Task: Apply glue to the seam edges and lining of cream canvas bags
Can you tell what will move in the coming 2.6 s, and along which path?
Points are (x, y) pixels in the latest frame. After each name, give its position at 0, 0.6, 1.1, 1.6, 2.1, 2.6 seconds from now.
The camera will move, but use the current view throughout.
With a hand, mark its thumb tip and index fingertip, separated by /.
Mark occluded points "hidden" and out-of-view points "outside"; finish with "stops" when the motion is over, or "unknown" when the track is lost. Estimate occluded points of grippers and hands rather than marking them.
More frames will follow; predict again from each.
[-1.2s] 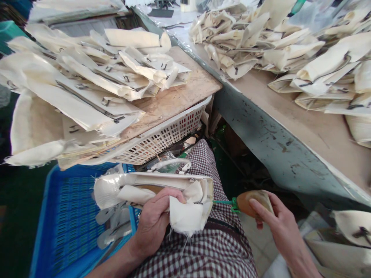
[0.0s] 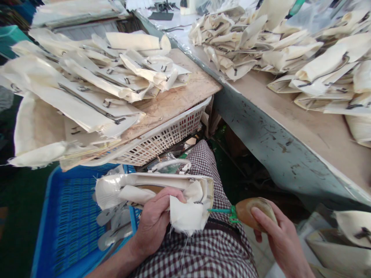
amber glue bottle with green nozzle: (254, 213) (249, 207) (251, 206) (296, 214) (307, 228) (344, 253)
cream canvas bag with zipper and handles: (161, 197) (160, 196) (161, 195) (157, 191) (179, 191) hidden
left hand: (177, 201)/(185, 209) (177, 201)/(185, 208) (178, 199)/(186, 205) (184, 196)/(194, 197) (193, 172)/(192, 182) unknown
right hand: (253, 208)/(252, 206) (248, 205)/(254, 197) (251, 203)/(256, 198) (301, 222)/(282, 199) (317, 238)/(287, 204) (369, 264)/(314, 220)

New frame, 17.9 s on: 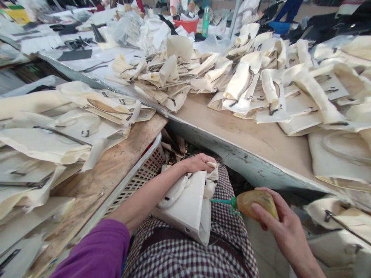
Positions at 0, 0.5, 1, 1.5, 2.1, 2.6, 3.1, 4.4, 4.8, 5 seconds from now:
amber glue bottle with green nozzle: (256, 205) (255, 211) (252, 201) (257, 217) (258, 215) (258, 217) (253, 206) (261, 214) (295, 219) (292, 223)
cream canvas bag with zipper and handles: (187, 201) (187, 202) (187, 200) (187, 199) (187, 199) (187, 199) (187, 200) (187, 198) (195, 190) (196, 191)
left hand: (214, 174)/(213, 173) (214, 174)/(214, 173) (214, 173)/(213, 172) (214, 173)/(214, 171) (214, 173)/(214, 172) (214, 173)/(214, 172) (214, 173)/(213, 172) (213, 171)/(213, 170) (205, 154)/(208, 164) (205, 167)/(211, 176)
right hand: (254, 203)/(256, 193) (253, 206)/(251, 197) (249, 199)/(252, 190) (253, 214)/(252, 203) (254, 210)/(254, 200) (254, 214)/(251, 201) (249, 205)/(251, 193) (262, 207)/(255, 198) (301, 214)/(290, 198) (296, 219)/(291, 207)

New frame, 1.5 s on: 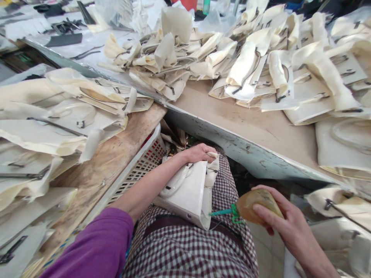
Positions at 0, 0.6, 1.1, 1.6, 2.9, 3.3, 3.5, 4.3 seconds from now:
amber glue bottle with green nozzle: (257, 207) (259, 204) (258, 207) (254, 196) (261, 203) (296, 209) (292, 212) (275, 192)
cream canvas bag with zipper and handles: (187, 189) (187, 190) (187, 189) (187, 190) (187, 188) (194, 181) (196, 182) (188, 167)
left hand: (214, 164)/(214, 162) (214, 164)/(214, 163) (215, 164)/(214, 163) (214, 164)/(213, 163) (213, 162)/(213, 161) (205, 145)/(208, 155) (205, 157)/(211, 167) (215, 163)/(216, 167)
right hand: (254, 204)/(252, 193) (254, 200)/(254, 190) (254, 204)/(252, 191) (249, 195)/(252, 183) (263, 197)/(256, 188) (303, 204)/(292, 188) (297, 208)/(292, 197) (276, 188)/(278, 182)

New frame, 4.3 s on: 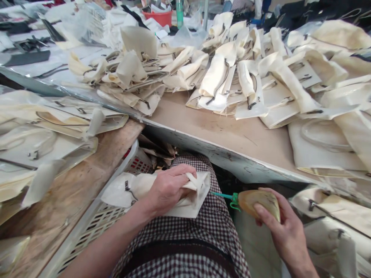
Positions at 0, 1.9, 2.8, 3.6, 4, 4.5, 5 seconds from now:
amber glue bottle with green nozzle: (258, 206) hidden (287, 224) (286, 228) (284, 228) (285, 238) (289, 238)
cream canvas bag with zipper and handles: (161, 193) (203, 183) (204, 185) stops
left hand: (192, 183)/(193, 188) (224, 157)/(228, 165) (227, 162)/(229, 169) (230, 173)/(234, 180) (229, 178)/(235, 184) (233, 187)/(236, 197) (234, 187)/(238, 197)

